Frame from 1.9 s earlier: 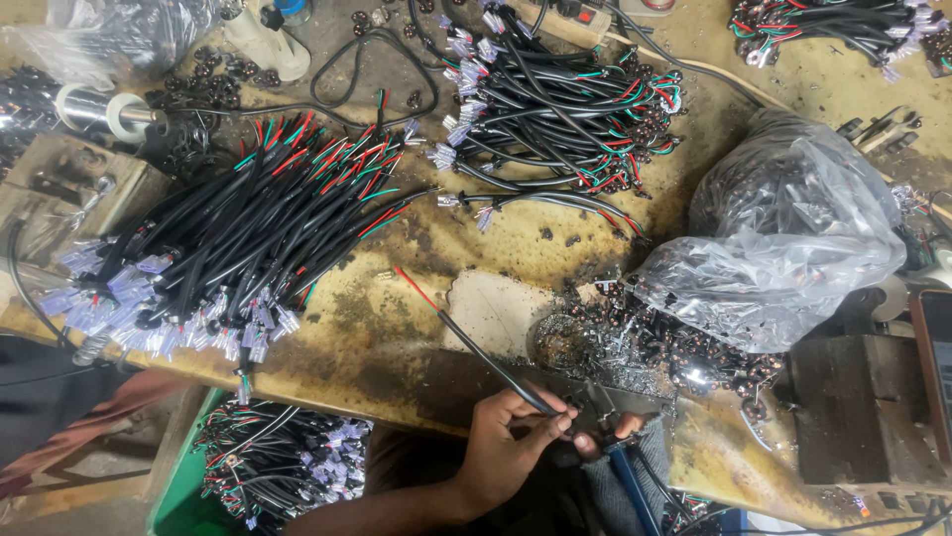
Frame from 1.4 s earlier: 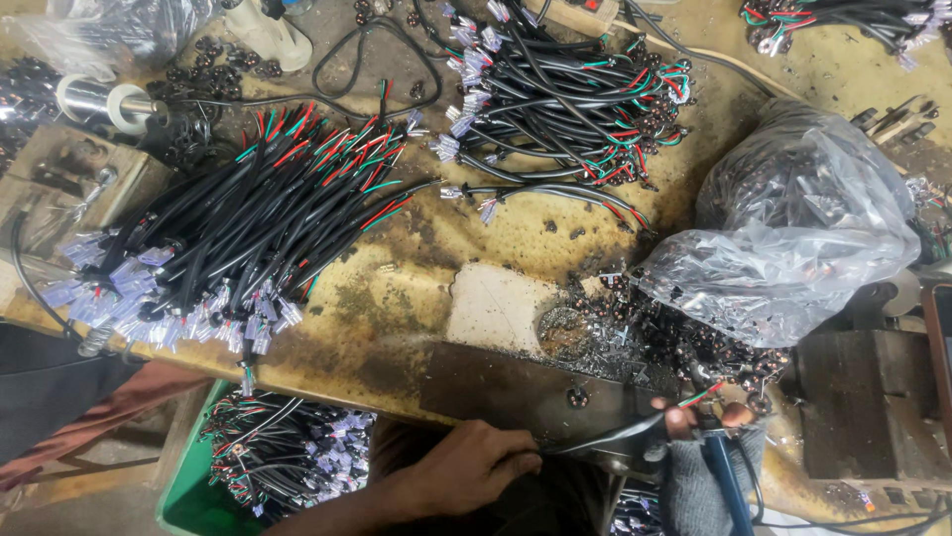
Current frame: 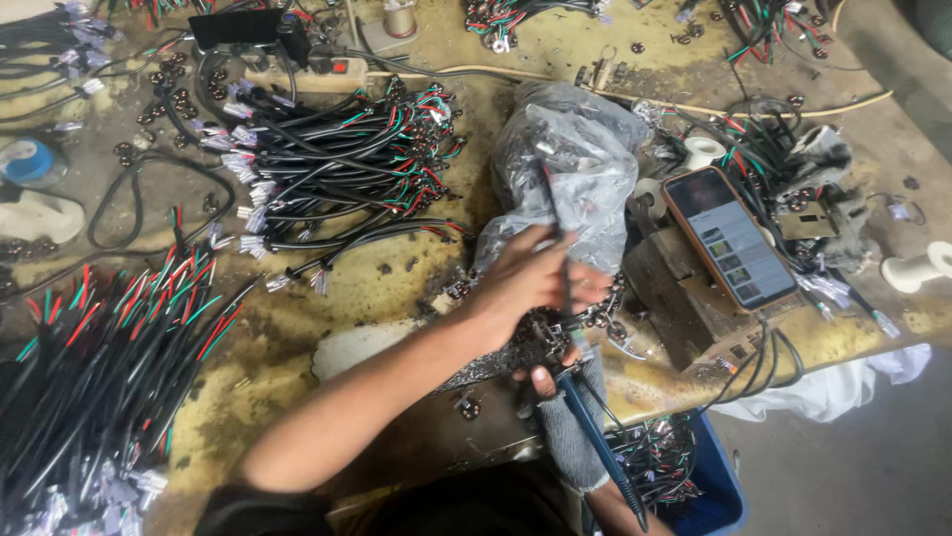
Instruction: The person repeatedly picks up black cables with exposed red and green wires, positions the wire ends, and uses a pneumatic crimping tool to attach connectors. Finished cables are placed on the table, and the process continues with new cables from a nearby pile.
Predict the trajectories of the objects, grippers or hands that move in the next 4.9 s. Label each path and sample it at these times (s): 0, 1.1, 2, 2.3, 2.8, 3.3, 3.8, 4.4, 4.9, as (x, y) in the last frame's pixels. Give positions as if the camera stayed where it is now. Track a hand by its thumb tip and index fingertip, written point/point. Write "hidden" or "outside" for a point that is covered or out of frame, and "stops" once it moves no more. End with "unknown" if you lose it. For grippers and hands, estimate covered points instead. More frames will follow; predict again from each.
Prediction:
blue-handled soldering iron: (586, 424) (533, 441) (545, 449) (540, 444) (543, 453) (540, 459) (529, 454) (539, 460) (577, 491)
black cable with red and green wires: hidden outside (416, 466) (404, 464) (423, 465) (414, 473) (401, 416) (417, 458) (429, 451)
left hand: (567, 240)/(580, 245) outside (447, 438)/(442, 429) (433, 438)/(428, 435) (445, 432)/(440, 433) (450, 436)/(443, 429) (419, 391)/(409, 391) (449, 435)/(440, 434) (451, 432)/(440, 428)
right hand: (534, 366)/(559, 359) (475, 414)/(497, 398) (473, 429)/(499, 397) (481, 430)/(498, 392) (480, 431)/(510, 407) (480, 428)/(511, 404) (470, 427)/(501, 404) (485, 435)/(509, 399) (518, 443)/(525, 443)

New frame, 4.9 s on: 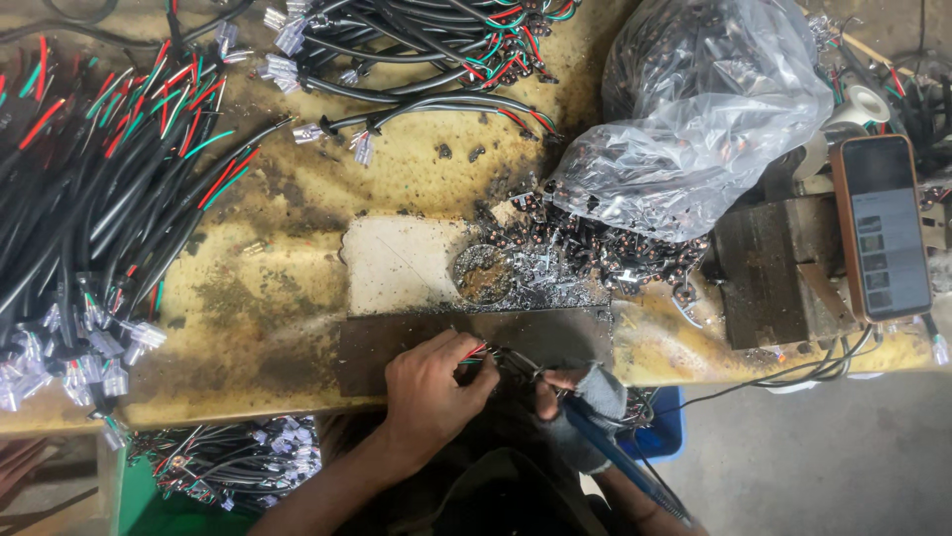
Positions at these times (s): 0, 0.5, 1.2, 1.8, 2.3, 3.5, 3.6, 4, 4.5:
blue-handled soldering iron: (598, 438) (601, 438) (604, 438) (588, 447) (554, 397) (572, 396) (568, 393) (567, 396) (541, 404)
black cable with red and green wires: (463, 372) (465, 371) (468, 370) (467, 371) (466, 369) (462, 377) (462, 357) (465, 329) (451, 384)
left hand: (490, 359)/(478, 352) (491, 360)/(477, 351) (492, 360)/(478, 349) (489, 360)/(478, 351) (501, 355)/(479, 353) (489, 354)/(486, 352) (482, 333)/(478, 334) (487, 324)/(477, 322) (481, 358)/(478, 359)
right hand: (546, 378)/(551, 379) (553, 385)/(562, 377) (555, 371)/(555, 395) (544, 388)/(548, 387) (494, 349)/(529, 336) (512, 362)/(558, 343) (504, 351)/(547, 334) (508, 355)/(542, 339) (496, 375)/(518, 354)

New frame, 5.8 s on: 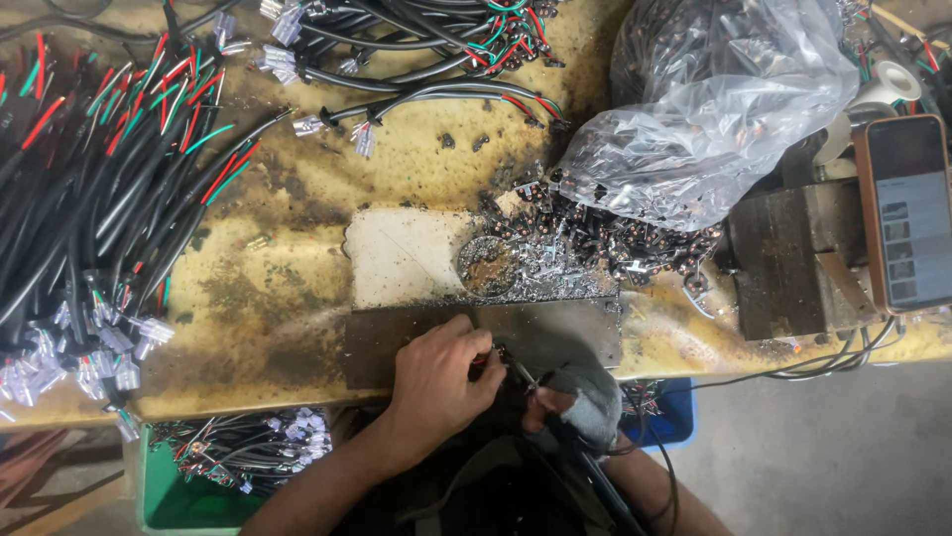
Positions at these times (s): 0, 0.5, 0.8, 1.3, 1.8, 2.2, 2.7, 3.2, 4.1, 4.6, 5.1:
blue-handled soldering iron: (580, 454) (589, 453) (590, 453) (604, 435) (606, 434) (603, 436) (573, 431) (614, 323) (585, 372) (588, 367) (567, 387)
right hand: (539, 392)/(551, 389) (541, 380)/(540, 384) (556, 370)/(561, 371) (554, 384)/(553, 377) (552, 376)/(561, 368) (553, 378)/(559, 369) (544, 381)/(541, 370) (597, 263)/(613, 252) (563, 340)/(572, 307) (579, 328)/(578, 293) (511, 345)/(544, 323)

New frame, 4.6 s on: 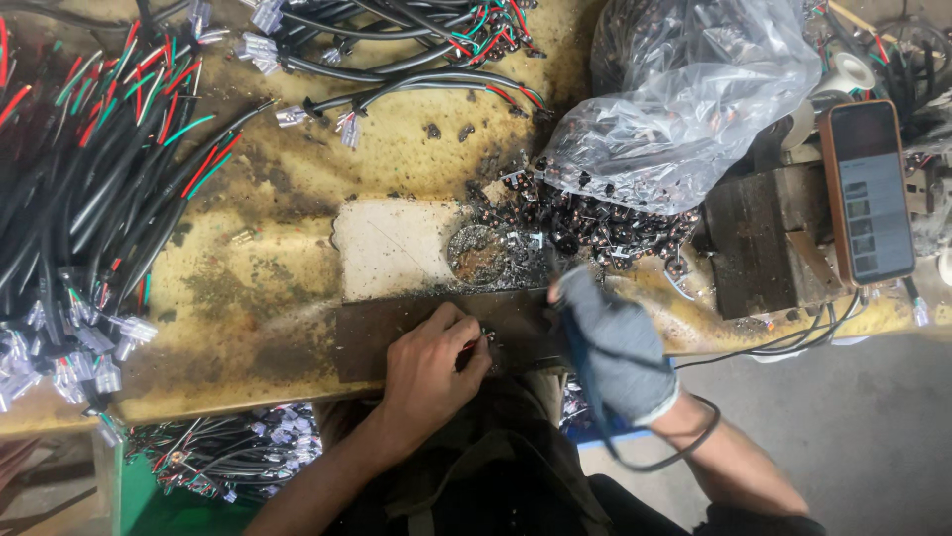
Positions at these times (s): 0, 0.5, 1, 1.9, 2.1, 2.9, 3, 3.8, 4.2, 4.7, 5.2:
blue-handled soldering iron: (577, 350) (558, 370) (553, 384) (548, 391) (548, 391) (601, 365) (585, 356) (573, 373) (587, 368) (583, 364) (568, 378)
black cable with red and green wires: (463, 357) (467, 358) (466, 348) (462, 357) (463, 359) (361, 48) stops
black cable with red and green wires: hidden hidden hidden hidden hidden hidden hidden (379, 332) (466, 373) (450, 365) (445, 358)
left hand: (485, 344)/(473, 342) (486, 346)/(474, 341) (484, 341)/(468, 327) (476, 353)/(460, 346) (475, 356)/(460, 347) (280, 255)/(286, 177) (150, 281)/(123, 248) (369, 366)/(370, 338) (471, 386)/(463, 385) (488, 347)/(485, 329) (478, 333)/(467, 328)
right hand: (567, 312)/(565, 279) (502, 332)/(534, 309) (495, 338)/(520, 322) (490, 370)/(517, 348) (484, 363)/(514, 342) (550, 316)/(582, 302) (562, 307)/(570, 303) (524, 329)/(549, 317) (523, 329)/(558, 312) (510, 332)/(553, 305) (498, 330)/(533, 320)

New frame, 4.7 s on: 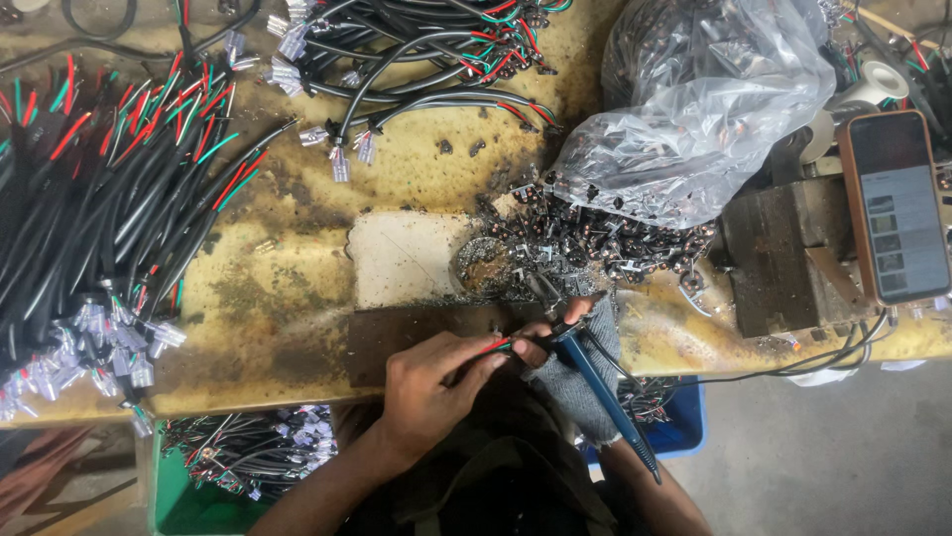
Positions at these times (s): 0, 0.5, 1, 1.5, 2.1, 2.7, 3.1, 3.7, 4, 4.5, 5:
blue-handled soldering iron: (591, 378) (577, 393) (572, 393) (556, 393) (570, 403) (607, 434) (604, 436) (585, 441) (593, 427) (609, 446) (602, 462)
black cable with red and green wires: (454, 374) (450, 367) (444, 339) (454, 339) (460, 365) (456, 366) (456, 364) (466, 360) stops
left hand: (492, 357)/(490, 340) (484, 343)/(473, 338) (473, 316)/(463, 314) (481, 329)/(469, 320) (488, 353)/(480, 345) stops
right hand: (518, 343)/(561, 317) (507, 341)/(542, 332) (506, 350)/(534, 340) (498, 359)/(529, 342) (510, 357)/(532, 339) (552, 379)/(564, 371) (552, 382)/(567, 369) (542, 379)/(547, 378) (555, 373)/(560, 369) (550, 385)/(551, 381) (553, 390)/(551, 397)

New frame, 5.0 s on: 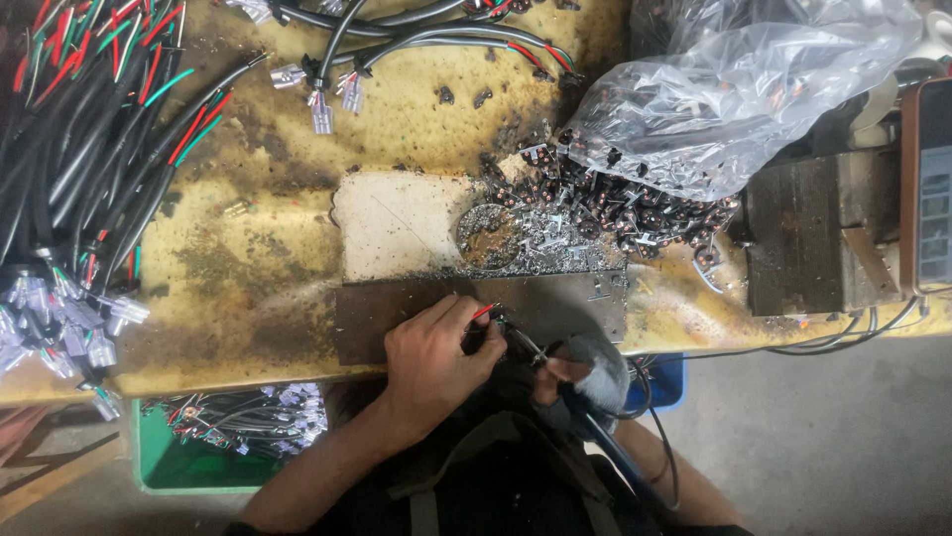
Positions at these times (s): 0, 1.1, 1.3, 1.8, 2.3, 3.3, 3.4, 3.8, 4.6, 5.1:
blue-handled soldering iron: (598, 435) (569, 419) (553, 413) (564, 371) (587, 370) (580, 373) (580, 373) (552, 382) (561, 377) (565, 378)
black cable with red and green wires: (472, 337) (473, 338) (473, 337) (470, 337) (469, 348) (448, 295) (448, 293) (447, 335) (453, 335) (461, 340)
left hand: (494, 326)/(478, 324) (494, 325)/(478, 323) (494, 326)/(478, 324) (499, 330)/(473, 324) (504, 339)/(500, 332) (476, 273)/(459, 280) (475, 271)/(458, 278) (477, 313)/(465, 320) (478, 335)/(472, 325) (485, 333)/(474, 328)
right hand: (551, 362)/(548, 369) (529, 372)/(515, 358) (534, 383)/(519, 370) (499, 316)/(533, 304) (513, 323)/(536, 315) (510, 327)/(520, 325) (509, 330)/(522, 326) (493, 341)/(528, 310) (502, 341)/(509, 328) (515, 344)/(542, 314)

